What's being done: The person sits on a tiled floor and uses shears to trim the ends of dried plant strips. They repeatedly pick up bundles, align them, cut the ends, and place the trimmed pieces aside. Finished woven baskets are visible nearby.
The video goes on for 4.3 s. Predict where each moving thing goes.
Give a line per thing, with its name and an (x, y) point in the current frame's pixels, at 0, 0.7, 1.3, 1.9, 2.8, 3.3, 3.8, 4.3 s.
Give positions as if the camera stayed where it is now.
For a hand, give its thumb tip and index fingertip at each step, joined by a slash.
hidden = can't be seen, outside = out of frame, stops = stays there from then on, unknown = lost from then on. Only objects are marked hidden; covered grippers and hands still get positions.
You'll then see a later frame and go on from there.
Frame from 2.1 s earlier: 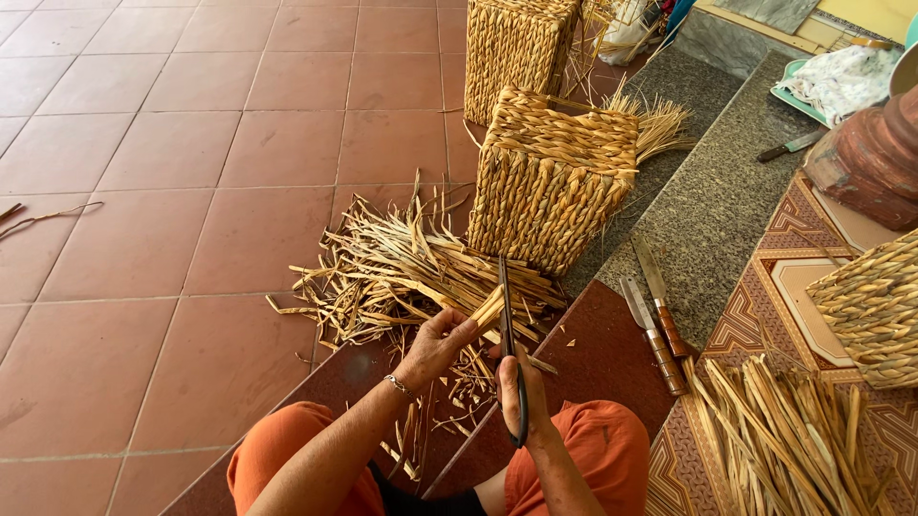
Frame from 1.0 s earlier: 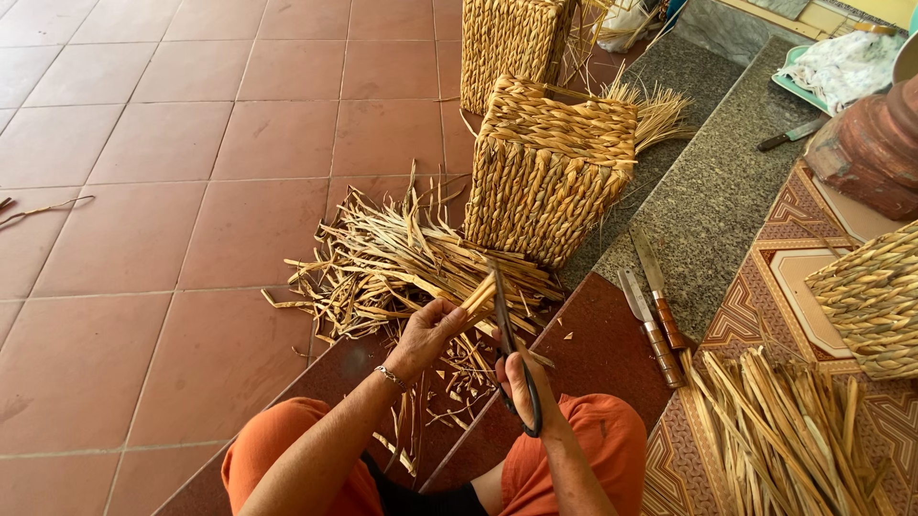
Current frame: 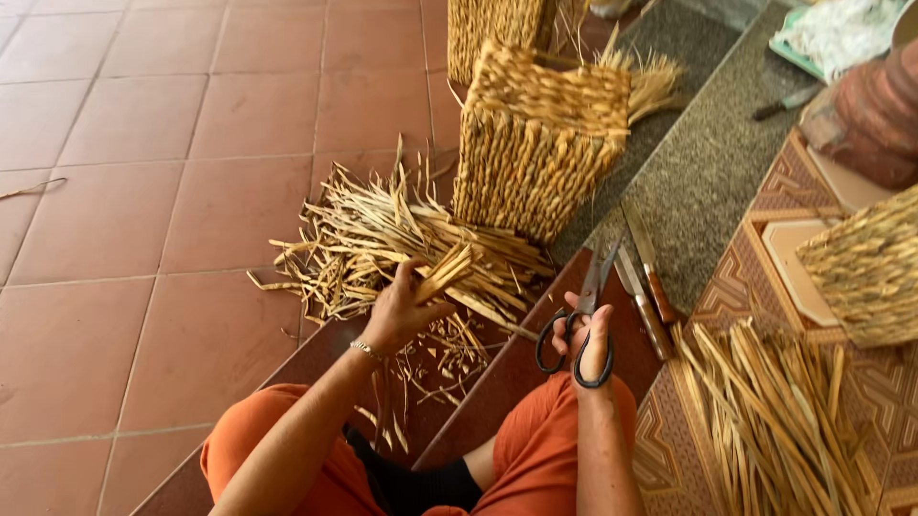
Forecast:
black-handled shears: (585, 307) (617, 333) (531, 317) (490, 319) (602, 303) (615, 342) stops
bundle of dried plant strips: (409, 304) (461, 334) (420, 281) (420, 310) (402, 311) (421, 316) (423, 316) (440, 318)
left hand: (444, 305)/(426, 273) (500, 334)/(508, 321) (449, 262)/(456, 263) (457, 285)/(456, 284) (445, 294)/(446, 281) (453, 292)/(459, 304) (455, 292)/(460, 306) (475, 291)/(479, 292)
right hand: (613, 307)/(568, 295) (622, 330)/(593, 319) (534, 336)/(518, 308) (499, 330)/(483, 297) (580, 311)/(607, 287) (606, 359)/(617, 317) (607, 354)/(624, 327) (474, 355)/(488, 307)

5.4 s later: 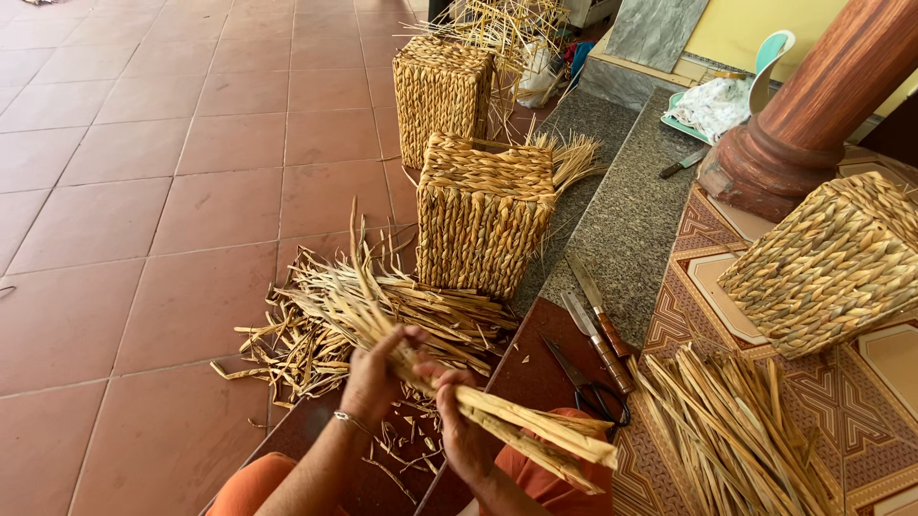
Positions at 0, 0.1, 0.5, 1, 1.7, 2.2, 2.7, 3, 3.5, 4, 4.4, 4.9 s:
black-handled shears: (582, 384) (582, 384) (582, 384) (582, 384) (574, 374) (580, 378) (580, 378) (570, 359) (494, 334) (500, 337) (497, 338) (455, 375)
bundle of dried plant strips: (438, 381) (410, 381) (383, 376) (324, 341) (347, 325) (361, 325) (370, 340) (370, 339) (375, 345) (373, 343) (371, 350) (350, 347)
left hand: (397, 325)/(409, 330) (366, 317)/(372, 319) (309, 294)/(332, 301) (318, 292)/(333, 291) (370, 321)/(366, 325) (364, 326)/(374, 327) (390, 334)/(402, 319) (391, 336)/(401, 318) (396, 344)/(405, 334) (393, 342)/(401, 333) (393, 347)/(402, 348) (359, 335)/(355, 358)
right hand: (447, 381)/(434, 381) (441, 386)/(427, 387) (439, 396)/(426, 394) (423, 428)/(406, 443) (569, 400)/(577, 377) (580, 397)/(590, 369) (579, 397)/(595, 369) (554, 352)/(571, 344) (517, 343)/(480, 329) (517, 345)/(491, 330) (504, 350)/(482, 344) (486, 373)/(437, 381)

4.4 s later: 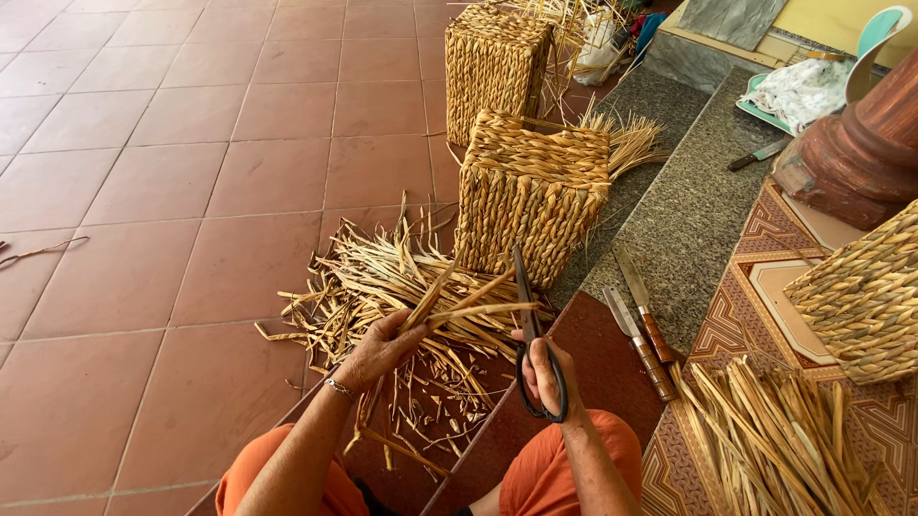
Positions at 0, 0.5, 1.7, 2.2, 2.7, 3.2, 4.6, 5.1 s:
black-handled shears: (532, 333) (486, 365) (537, 360) (531, 347) (627, 377) (619, 378) (634, 408) (634, 408)
bundle of dried plant strips: (403, 330) (383, 325) (383, 378) (382, 378) (387, 349) (394, 340) (585, 398) (629, 411)
left hand: (425, 329)/(433, 331) (393, 314)/(387, 337) (393, 379)/(387, 397) (399, 379)/(405, 387) (414, 358)/(413, 353) (422, 338)/(421, 350) (492, 461)/(490, 450) (484, 450)/(481, 438)
right hand: (538, 343)/(515, 334) (517, 365)/(467, 366) (558, 374)/(521, 348) (543, 346)/(512, 344) (603, 373)/(628, 355) (604, 380)/(624, 364) (590, 384)/(578, 386) (645, 394)/(632, 396)

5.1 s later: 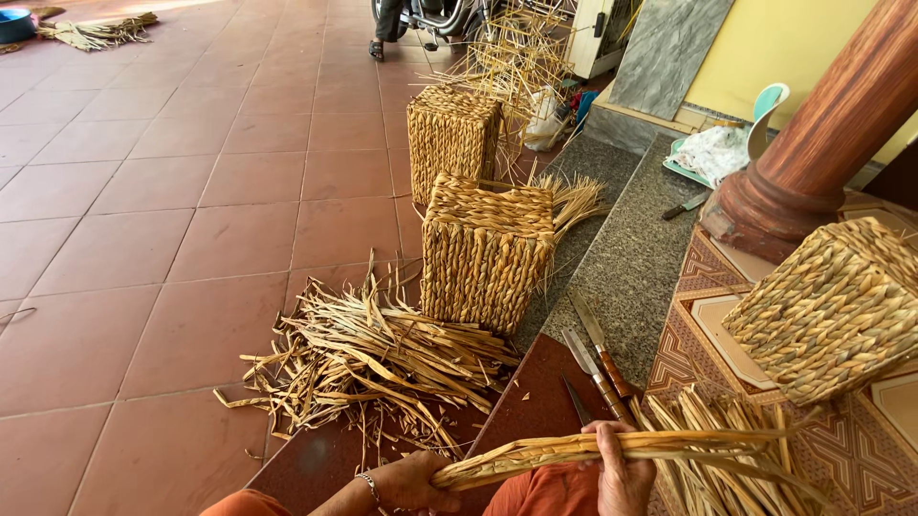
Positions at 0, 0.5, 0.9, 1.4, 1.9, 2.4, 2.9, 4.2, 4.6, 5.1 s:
bundle of dried plant strips: (595, 447) (595, 405) (493, 400) (519, 404) (613, 459) (705, 455) (793, 452) hidden hidden hidden
left hand: (457, 503)/(454, 492) (471, 487)/(470, 484) (472, 462)/(471, 459) (488, 467)/(490, 455) (472, 486)/(477, 436) (421, 410)/(425, 395) (343, 437)/(343, 429) (392, 430)/(394, 420) (416, 422)/(410, 412) (425, 419)/(437, 372)
right hand: (607, 429)/(596, 432) (602, 390)/(589, 391) (486, 426)/(470, 417) (494, 425)/(487, 408) (549, 454)/(552, 435) (648, 416)/(654, 397) (829, 424)/(843, 413) (636, 416)/(628, 411) (480, 375)/(475, 379) (498, 374)/(496, 379)

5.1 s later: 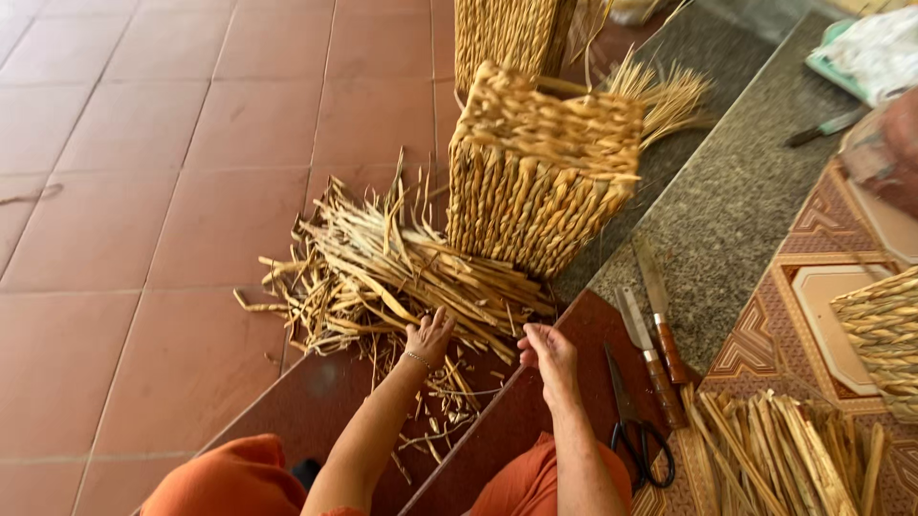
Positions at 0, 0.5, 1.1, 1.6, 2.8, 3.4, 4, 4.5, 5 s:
small bundle of dried plant strips: hidden hidden hidden hidden (440, 314) hidden hidden (440, 393) (410, 409)
left hand: (441, 355)/(459, 307) (437, 327)/(446, 295) (443, 323)/(457, 295) (449, 318)/(456, 299) (454, 350)/(453, 332) (434, 368)/(436, 366) (426, 368)/(426, 364) (419, 396)/(418, 381) (388, 375)/(383, 364)
right hand: (528, 325)/(525, 328) (534, 331)/(530, 333) (535, 336)/(528, 336) (544, 324)/(540, 323) (434, 321)/(438, 317) unknown

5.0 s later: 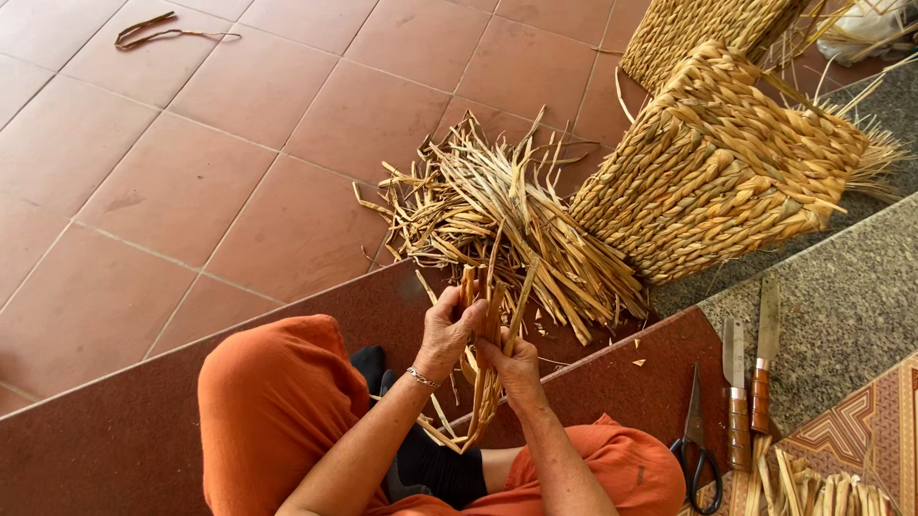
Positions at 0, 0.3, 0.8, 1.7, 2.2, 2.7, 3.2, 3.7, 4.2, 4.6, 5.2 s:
black-handled shears: (694, 437) (694, 437) (694, 437) (694, 437) (684, 440) (692, 441) (635, 380) (555, 354) (564, 351) (546, 368) (549, 364)
small bundle of dried plant strips: (488, 341) (480, 341) (485, 351) (458, 343) (352, 298) (489, 299) (502, 321) (499, 324) stops
left hand: (481, 304)/(479, 294) (472, 300)/(476, 299) (480, 311)/(484, 308) (462, 296)/(467, 291) (351, 288)/(346, 266) (510, 266)/(516, 267) (532, 301)/(532, 301) (530, 310)/(532, 305) (531, 312)/(533, 308) (526, 306)/(532, 287) (534, 319)/(536, 307)
right hand: (481, 338)/(477, 332) (481, 340)/(480, 333) (503, 327)/(491, 317) (472, 366)/(475, 333) (680, 446)/(710, 447) (672, 450)/(721, 445) (634, 412)/(615, 374) (553, 364)/(545, 333) (559, 360)/(540, 344) (538, 380)/(537, 344) (539, 375)/(543, 343)

